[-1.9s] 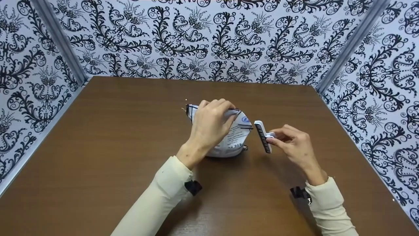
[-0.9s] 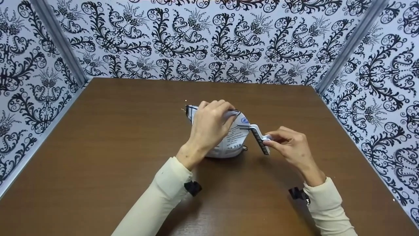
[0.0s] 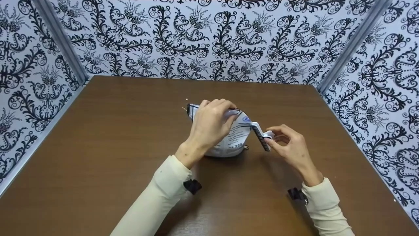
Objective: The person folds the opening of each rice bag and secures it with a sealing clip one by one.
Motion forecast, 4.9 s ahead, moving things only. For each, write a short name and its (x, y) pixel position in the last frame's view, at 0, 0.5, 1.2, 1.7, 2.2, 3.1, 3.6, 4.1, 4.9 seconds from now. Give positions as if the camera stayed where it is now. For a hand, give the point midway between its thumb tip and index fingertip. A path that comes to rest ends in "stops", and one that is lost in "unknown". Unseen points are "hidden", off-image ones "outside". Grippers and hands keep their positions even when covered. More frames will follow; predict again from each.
white and black sealing clip: (261, 136) (262, 135) (262, 135) (260, 134) (260, 133) (258, 131) (257, 131) (257, 130) (255, 128)

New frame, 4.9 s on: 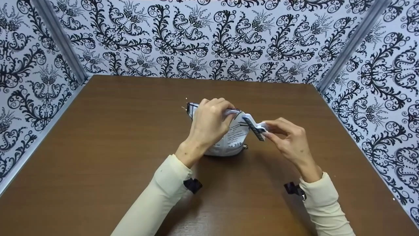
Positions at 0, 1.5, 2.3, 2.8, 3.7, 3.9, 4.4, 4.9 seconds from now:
white and black sealing clip: (254, 127) (251, 123) (251, 123) (250, 122) (249, 121) stops
right hand: (264, 130) (261, 127) (261, 127) (261, 126) (260, 124) stops

